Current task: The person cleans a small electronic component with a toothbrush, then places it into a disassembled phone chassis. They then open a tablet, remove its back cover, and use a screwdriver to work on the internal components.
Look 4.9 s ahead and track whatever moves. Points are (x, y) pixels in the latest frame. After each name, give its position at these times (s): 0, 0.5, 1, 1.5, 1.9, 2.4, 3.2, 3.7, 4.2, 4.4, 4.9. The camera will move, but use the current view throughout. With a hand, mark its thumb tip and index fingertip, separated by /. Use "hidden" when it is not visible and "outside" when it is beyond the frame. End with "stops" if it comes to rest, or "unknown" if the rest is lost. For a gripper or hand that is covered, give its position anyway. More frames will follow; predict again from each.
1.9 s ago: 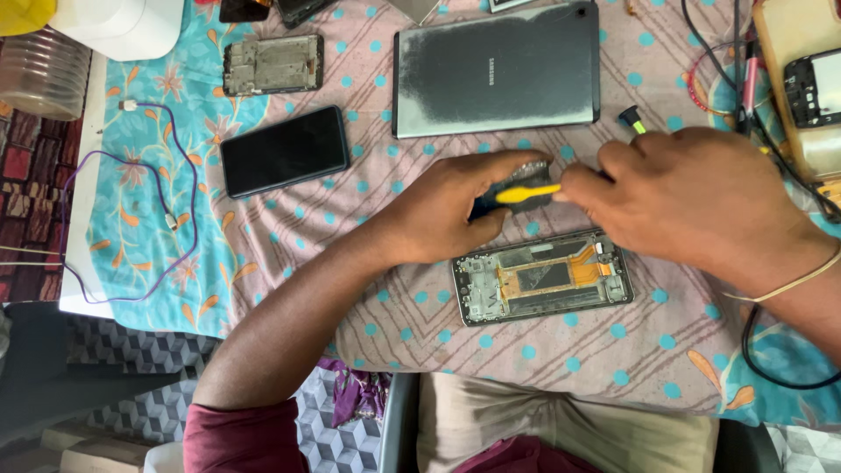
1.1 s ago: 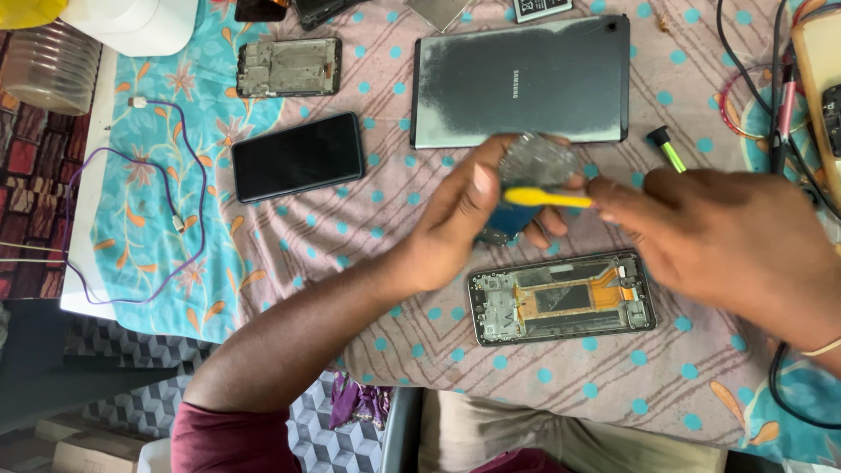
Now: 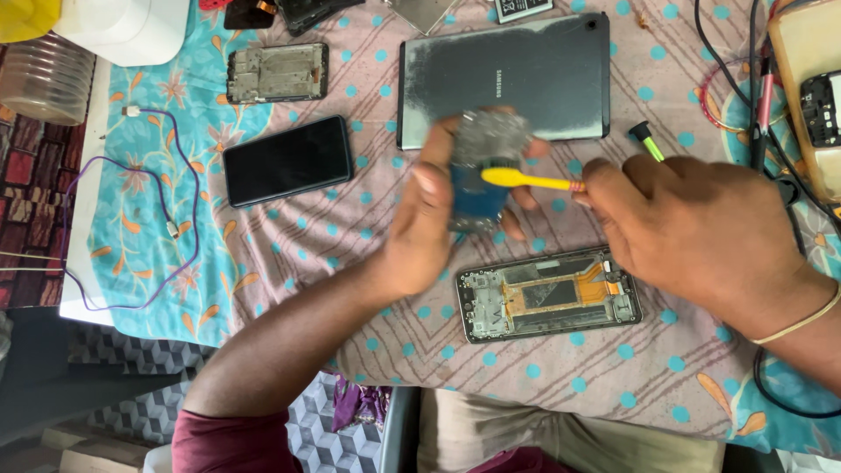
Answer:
yellow and purple toothbrush: (549, 183) (541, 198) (564, 178) (561, 182) (562, 179) (569, 174) (552, 210) (564, 189) (561, 177) (544, 202) (557, 180)
blue phone circuit board: (485, 171) (512, 200) (492, 184) (498, 196) (503, 195) (505, 201) stops
left hand: (424, 180)/(495, 121) (446, 203)/(509, 124) (424, 197)/(499, 138) (437, 188)/(520, 150) (446, 183)/(520, 155) (456, 170)/(526, 164) (456, 158)/(530, 155) (464, 160)/(518, 145) (484, 162)/(529, 178) (485, 163)/(524, 161) (482, 162)/(523, 157)
right hand: (603, 196)/(624, 183) (595, 204)/(602, 199) (602, 191)/(624, 190) (597, 185)/(618, 180) (601, 201)/(627, 203) (605, 192)/(626, 192) (595, 201)/(610, 198) (624, 206)/(636, 202) (604, 194)/(610, 188) (609, 213)/(614, 210) (611, 206)/(618, 198)

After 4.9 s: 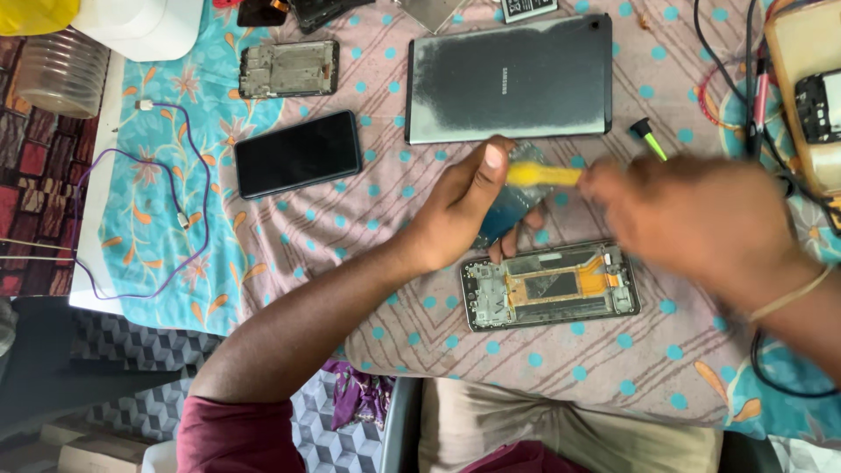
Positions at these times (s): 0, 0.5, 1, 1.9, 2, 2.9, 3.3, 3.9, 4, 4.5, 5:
yellow and purple toothbrush: (560, 176) (558, 179) (547, 187) (547, 229) (541, 229) (536, 226) (520, 237) (524, 228) (545, 214) (522, 240) (558, 185)
blue phone circuit board: (514, 196) (512, 197) (512, 198) (478, 170) (473, 177) (462, 184) (461, 182) (471, 183) (479, 187) (477, 191) (508, 190)
left hand: (490, 155)/(528, 153) (485, 158)/(528, 149) (480, 150)/(542, 173) (421, 124)/(521, 149) (416, 125)/(509, 172) (400, 138)/(475, 180) (381, 132)/(468, 174) (412, 127)/(485, 177) (412, 139)/(499, 178) (403, 144)/(501, 186) (458, 148)/(560, 166)
right hand: (612, 201)/(618, 194) (596, 198)/(613, 192) (585, 202)/(607, 202) (598, 239)/(626, 238) (586, 240)/(618, 240) (574, 231)/(601, 218) (578, 232)/(603, 220) (600, 210)/(614, 216) (594, 214)/(616, 211) (586, 215)/(584, 212) (604, 199)/(626, 193)

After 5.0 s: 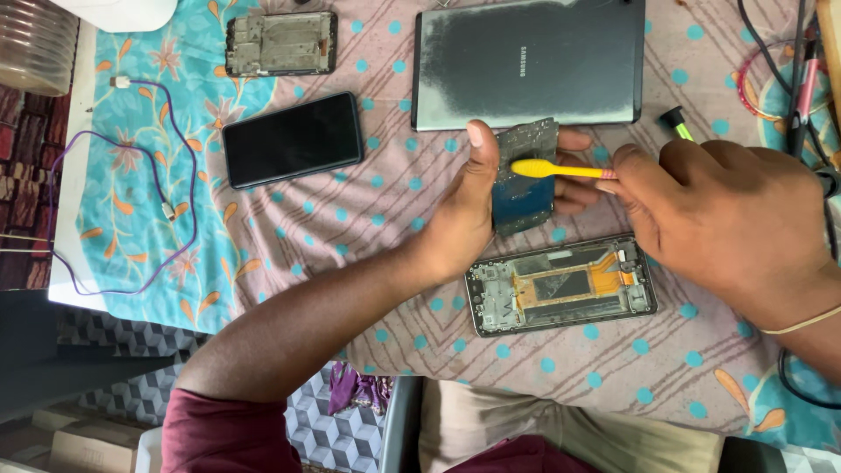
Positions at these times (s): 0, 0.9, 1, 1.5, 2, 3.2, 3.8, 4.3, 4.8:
yellow and purple toothbrush: (578, 171) (571, 190) (572, 184) (594, 169) (598, 169) (573, 190) (586, 166) (572, 183) (624, 140)
blue phone circuit board: (524, 177) (536, 194) (536, 196) (534, 197) (532, 199) (523, 193) (520, 189) (524, 192) (532, 201)
left hand: (471, 131)/(582, 150) (485, 158)/(586, 200) (483, 156)/(581, 201) (488, 150)/(578, 205) (487, 153)/(575, 205) (460, 144)/(566, 195) (453, 137)/(567, 192) (463, 144)/(565, 197) (538, 167)/(548, 158)
right hand: (629, 186)/(655, 179) (621, 175)/(654, 178) (632, 168)/(656, 170) (634, 160)/(664, 153) (647, 162)/(676, 149) (638, 177)/(669, 173) (641, 175)/(669, 167) (638, 179)/(669, 169) (656, 155)/(683, 142)

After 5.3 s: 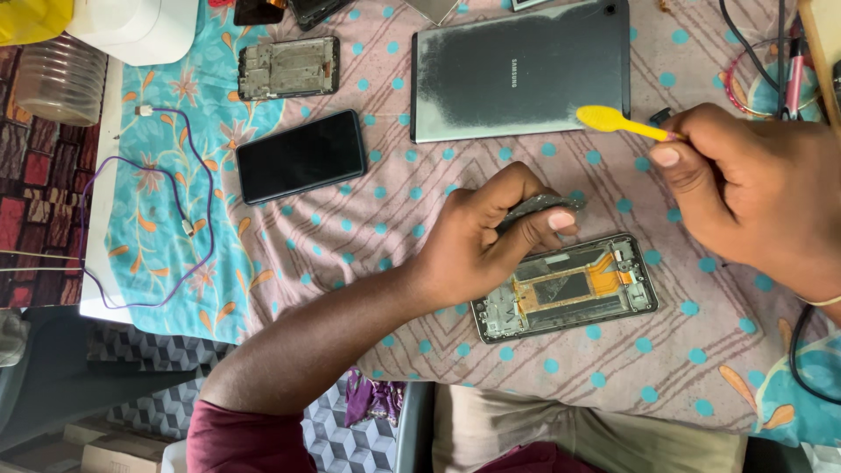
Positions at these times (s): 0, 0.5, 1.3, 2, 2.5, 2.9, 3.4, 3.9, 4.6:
yellow and purple toothbrush: (639, 129) (624, 167) (617, 140) (639, 190) stops
blue phone circuit board: (532, 206) (517, 185) (544, 206) (544, 206) (544, 206) (542, 204) (535, 207) (533, 208) (534, 241)
left hand: (563, 223)/(550, 218) (537, 188)/(529, 189) (555, 330)/(494, 239) (562, 246)/(517, 216) (542, 251)/(539, 133) (530, 233)/(541, 134) (515, 242)/(536, 156) (510, 237)/(517, 169) (513, 272)/(533, 198)
right hand: (654, 150)/(677, 148) (643, 176)/(639, 224) (648, 156)/(657, 161) (684, 121)/(735, 113) (735, 144)/(783, 109) (740, 119)/(769, 114) (732, 122)/(762, 108) (763, 82)/(792, 80) (760, 82)/(779, 78)

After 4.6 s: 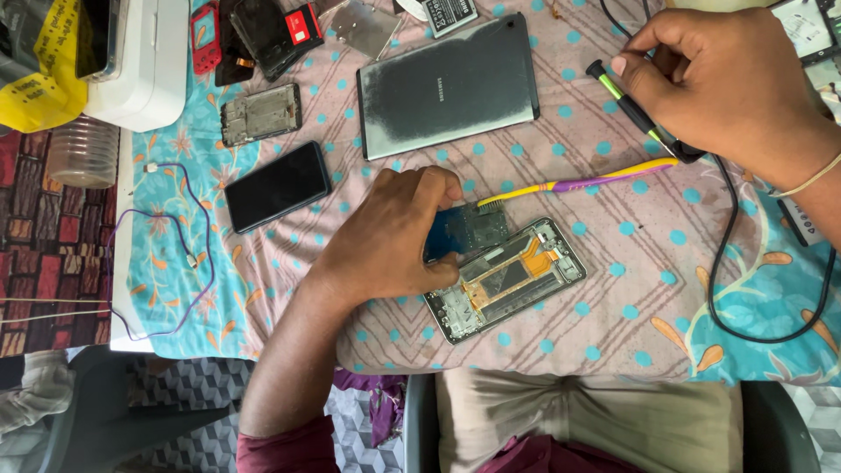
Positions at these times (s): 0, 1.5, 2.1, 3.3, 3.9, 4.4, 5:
blue phone circuit board: (460, 231) (509, 270) (510, 274) (452, 280) stops
left hand: (449, 261)/(451, 194) (495, 306)/(484, 243) (510, 322)/(483, 246) outside (306, 166)/(292, 149) (295, 169)/(288, 163) (304, 173)/(296, 167)

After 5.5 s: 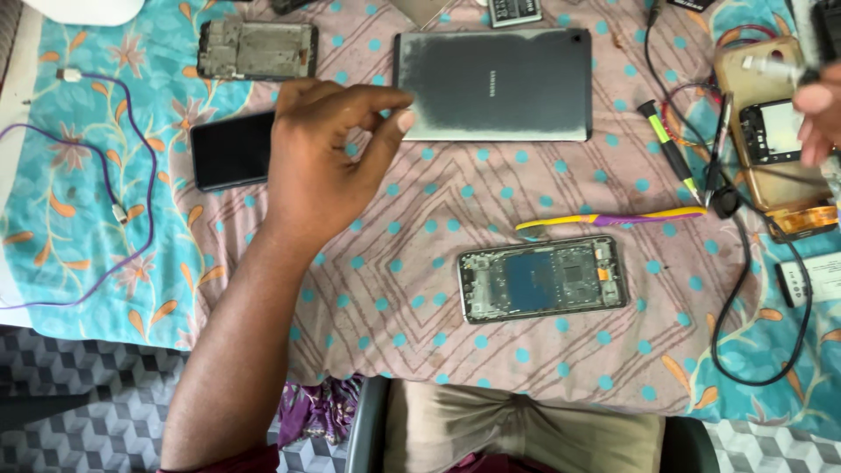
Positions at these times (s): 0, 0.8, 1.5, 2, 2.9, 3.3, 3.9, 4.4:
corded soldering iron: (804, 72) outside outside outside outside outside outside outside
small black square gadget: (724, 201) (724, 201) (686, 320) (611, 187) (603, 190) (598, 189) (600, 186) (604, 182)
left hand: (405, 119)/(405, 102) (495, 198)/(498, 178) (674, 337)/(750, 282) (614, 216)/(677, 128) (604, 199)/(645, 150) (613, 196)/(636, 151) (597, 195)/(634, 148) (587, 199)/(631, 148)
right hand: (775, 117)/(777, 123) outside outside outside outside outside outside (804, 8)/outside

